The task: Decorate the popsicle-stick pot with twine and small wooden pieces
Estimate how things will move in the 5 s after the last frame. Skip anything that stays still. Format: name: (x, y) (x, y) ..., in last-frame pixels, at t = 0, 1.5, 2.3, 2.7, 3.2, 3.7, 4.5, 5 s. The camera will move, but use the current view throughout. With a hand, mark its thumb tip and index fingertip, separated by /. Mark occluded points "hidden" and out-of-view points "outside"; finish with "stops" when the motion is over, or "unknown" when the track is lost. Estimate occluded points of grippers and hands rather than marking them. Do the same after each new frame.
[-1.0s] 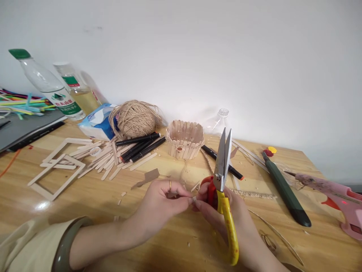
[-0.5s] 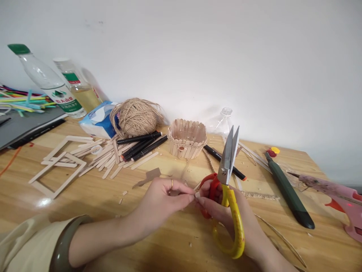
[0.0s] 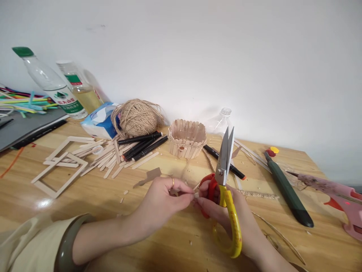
scissors with red and yellow handles: (221, 180) (251, 174) (226, 181) (218, 188) (215, 190) stops
short popsicle-stick piece: (196, 195) (184, 156) (192, 153) (196, 161) (200, 174) (201, 176) stops
left hand: (193, 196)/(197, 199) (183, 153)/(184, 153) (196, 157)/(193, 151) (205, 166)/(193, 162) (209, 176)/(198, 173) (209, 176)/(199, 176) stops
right hand: (196, 198)/(202, 194) (221, 186)/(227, 189) (212, 195)/(214, 207) (207, 208)/(202, 209) (200, 209)/(199, 205) (203, 213)/(198, 206) (201, 208)/(198, 207) (209, 211)/(197, 202)

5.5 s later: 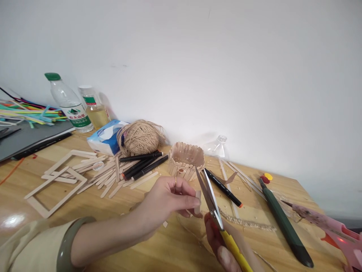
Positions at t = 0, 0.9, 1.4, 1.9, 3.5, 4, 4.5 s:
short popsicle-stick piece: (197, 202) (200, 205) (199, 205) (195, 204) (198, 196) (199, 195) (199, 191)
left hand: (207, 202)/(196, 199) (205, 205)/(196, 203) (208, 207)/(197, 203) (200, 208)/(193, 202) (200, 197)/(196, 196) (199, 196)/(193, 192) (197, 191)/(180, 177)

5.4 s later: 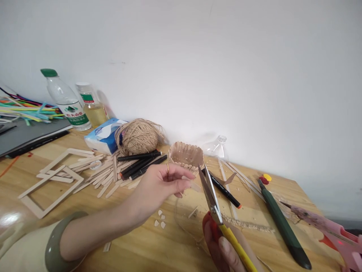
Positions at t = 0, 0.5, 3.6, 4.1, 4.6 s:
scissors with red and yellow handles: (217, 216) (213, 221) hidden hidden (214, 225)
short popsicle-stick piece: (195, 187) (196, 193) (195, 206) stops
left hand: (194, 181)/(192, 176) (202, 200)/(195, 192) (197, 209)/(194, 205) stops
right hand: (215, 238)/(209, 244) (212, 244)/(201, 243) unknown

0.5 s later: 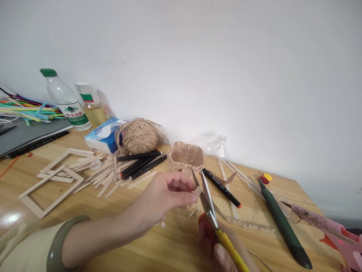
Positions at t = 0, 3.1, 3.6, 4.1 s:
short popsicle-stick piece: (196, 193) (195, 206) stops
left hand: (202, 200)/(195, 192) (197, 208)/(194, 205) stops

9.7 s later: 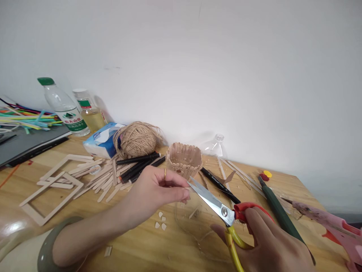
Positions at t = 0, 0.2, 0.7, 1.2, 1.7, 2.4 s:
scissors with red and yellow handles: (227, 216) (233, 212) (219, 224) (219, 228) (216, 226) (216, 226)
short popsicle-stick piece: (187, 190) (192, 186) (190, 191) (194, 202) (193, 200) (192, 200)
left hand: (193, 194)/(192, 194) (194, 189)/(191, 187) (196, 196)/(190, 192) (200, 204)/(197, 204) (200, 204)/(194, 201) (198, 205)/(193, 199)
right hand: (218, 226)/(238, 223) (220, 223)/(240, 228) (209, 246)/(215, 234) (211, 248)/(213, 244) (207, 247)/(215, 242) (207, 247)/(216, 245)

